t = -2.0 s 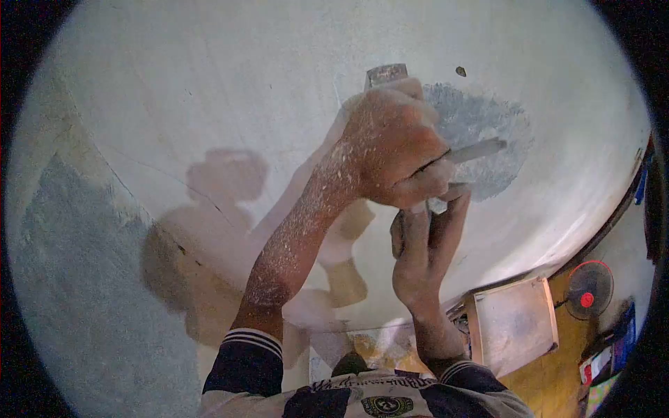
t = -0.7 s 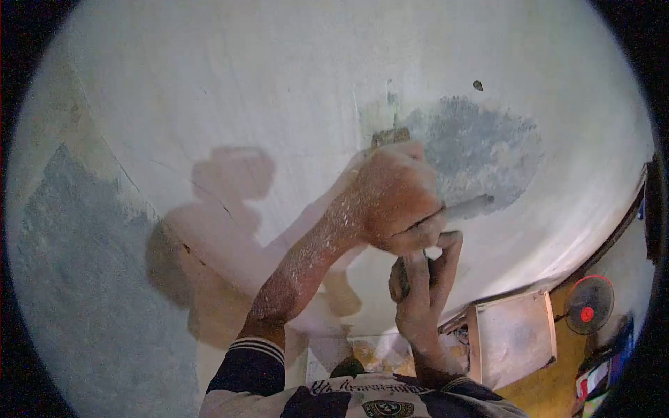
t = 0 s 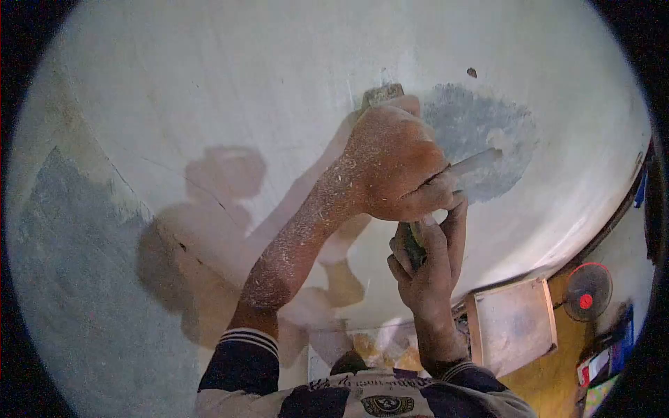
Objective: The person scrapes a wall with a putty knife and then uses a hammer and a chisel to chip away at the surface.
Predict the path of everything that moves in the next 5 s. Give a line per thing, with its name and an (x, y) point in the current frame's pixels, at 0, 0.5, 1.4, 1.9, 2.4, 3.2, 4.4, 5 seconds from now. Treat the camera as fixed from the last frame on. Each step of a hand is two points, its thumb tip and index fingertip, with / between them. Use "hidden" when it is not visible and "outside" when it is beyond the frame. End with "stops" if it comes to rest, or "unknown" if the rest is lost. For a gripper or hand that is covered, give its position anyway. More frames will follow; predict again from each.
putty knife with green handle: (385, 95) (380, 90) (378, 68) (380, 88) (390, 172) (422, 146) (409, 120) (413, 102)
thin gray metal chisel: (467, 165) (467, 157) (468, 135) (461, 158) (442, 226) (480, 198) (489, 193) (494, 175)
left hand: (434, 193)/(410, 178) (436, 188)/(411, 174) (442, 169)/(413, 151) (427, 177)/(409, 160) (433, 243)/(435, 223) (478, 219)/(465, 202) (464, 205)/(437, 196) (462, 196)/(433, 187)
right hand: (418, 221)/(429, 199) (420, 218)/(430, 203) (414, 201)/(425, 190) (417, 205)/(425, 189) (441, 270)/(447, 248) (456, 259)/(474, 223) (448, 243)/(428, 258) (440, 223)/(425, 247)

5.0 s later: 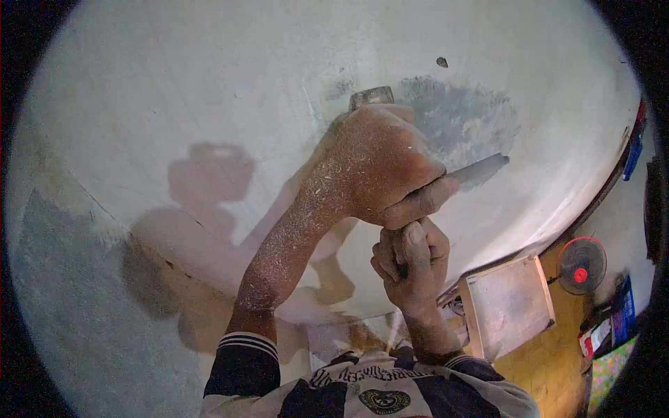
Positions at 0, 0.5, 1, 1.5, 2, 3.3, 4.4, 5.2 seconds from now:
putty knife with green handle: (373, 98) (371, 129) (376, 96) (388, 101) (392, 113) (376, 105) (364, 94) (362, 81)
thin gray metal chisel: (469, 171) (459, 191) (477, 165) (476, 172) (479, 182) (467, 176) (466, 170) (465, 147)
left hand: (435, 197)/(403, 189) (440, 199)/(402, 191) (447, 188)/(407, 185) (453, 181)/(416, 179) (460, 183)/(425, 176) (444, 183)/(406, 176) (438, 185)/(400, 178) (442, 166)/(398, 162)
right hand: (411, 230)/(397, 253) (412, 237)/(402, 261) (422, 222)/(410, 249) (420, 223)/(413, 253) (428, 223)/(416, 257) (410, 224)/(404, 258) (400, 231)/(393, 262) (418, 202)/(408, 236)

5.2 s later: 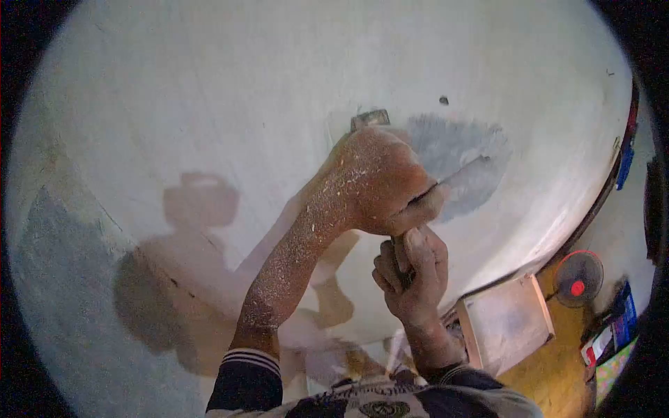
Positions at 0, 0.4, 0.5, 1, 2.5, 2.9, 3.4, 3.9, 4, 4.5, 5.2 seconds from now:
putty knife with green handle: (371, 120) (365, 104) (361, 108) (371, 247) (400, 194) (398, 160) (393, 139) (392, 151) (394, 144) (394, 152) (389, 126)
thin gray metal chisel: (458, 177) (458, 164) (457, 168) (424, 274) (442, 274) (485, 203) (485, 200) (477, 214) (491, 207) (482, 213) (489, 183)
left hand: (438, 193)/(400, 191) (430, 184)/(393, 184) (432, 188)/(397, 188) (416, 286)/(400, 283) (450, 285)/(447, 259) (468, 220)/(458, 197) (459, 216)/(443, 200) (455, 222)/(436, 207) (458, 222)/(439, 209) (458, 213)/(437, 200) (462, 201)/(437, 190)
right hand: (418, 225)/(410, 254) (412, 219)/(403, 250) (411, 227)/(402, 257) (394, 323)/(387, 324) (429, 279)/(443, 247) (430, 285)/(448, 251) (410, 270)/(418, 282) (396, 282)/(412, 297) (398, 283)/(417, 299) (401, 271)/(411, 288) (399, 266)/(416, 285)

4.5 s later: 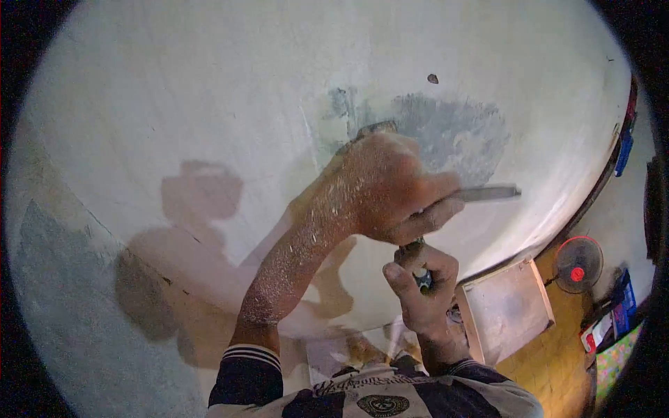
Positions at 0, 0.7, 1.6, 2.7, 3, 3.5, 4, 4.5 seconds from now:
putty knife with green handle: (377, 130) (369, 101) (364, 100) (378, 119) (381, 113) (386, 95) (383, 92) (371, 93)
thin gray metal chisel: (477, 194) (484, 161) (483, 151) (476, 179) (485, 171) (496, 155) (498, 144) (482, 148)
left hand: (450, 194)/(427, 180) (454, 180)/(425, 169) (445, 180)/(425, 166) (453, 185)/(423, 174) (459, 179)/(428, 169) (467, 169)/(434, 160) (464, 165)/(434, 156) (452, 162)/(429, 150)
right hand: (389, 258)/(401, 276) (385, 253)/(405, 274) (376, 260)/(398, 280) (392, 252)/(405, 269) (397, 248)/(416, 265) (405, 245)/(418, 268) (399, 242)/(416, 268) (388, 238)/(406, 260)

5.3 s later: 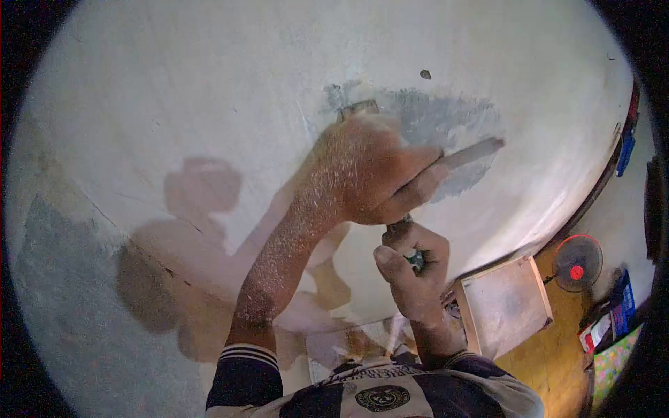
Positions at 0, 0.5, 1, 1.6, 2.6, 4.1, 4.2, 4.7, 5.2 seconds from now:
putty knife with green handle: (360, 110) (355, 56) (345, 110) (354, 257) (415, 232) (419, 118) (417, 97) (432, 110) (431, 98)
thin gray metal chisel: (463, 157) (471, 101) (446, 153) (393, 261) (464, 243) (497, 169) (506, 150) (506, 166) (512, 155)
left hand: (434, 168)/(411, 160) (439, 129)/(413, 120) (418, 172)/(401, 158) (391, 272)/(381, 276) (461, 255)/(452, 247) (486, 173)/(464, 165) (484, 169)/(464, 161) (489, 170)/(469, 164) (491, 166)/(470, 157)
right hand: (377, 236)/(394, 257) (371, 212)/(386, 231) (362, 246)/(378, 264) (379, 328)/(383, 327) (438, 307)/(444, 309) (428, 228)/(445, 245) (429, 224)/(442, 242) (433, 216)/(443, 239) (437, 218)/(449, 239)

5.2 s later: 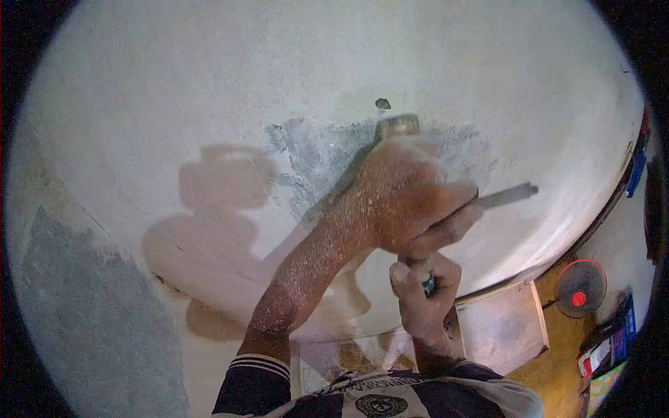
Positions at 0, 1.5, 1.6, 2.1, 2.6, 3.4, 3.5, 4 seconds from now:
putty knife with green handle: (398, 127) (368, 142) (362, 109) (360, 144) (370, 115) (349, 102) (346, 116) (335, 95)
thin gray metal chisel: (497, 199) (469, 193) (480, 160) (463, 201) (487, 189) (471, 171) (467, 187) (463, 157)
left hand: (467, 211)/(443, 199) (447, 205)/(423, 195) (450, 190)/(423, 181) (439, 210)/(413, 200) (446, 213)/(426, 200) (433, 204)/(403, 193) (430, 209)/(402, 196) (425, 191)/(394, 181)
right hand: (395, 268)/(409, 290) (383, 266)/(406, 287) (381, 260)/(402, 281) (371, 270)/(385, 291) (359, 273)/(373, 295) (349, 261)/(360, 285) (345, 269)/(356, 292) (340, 259)/(355, 285)

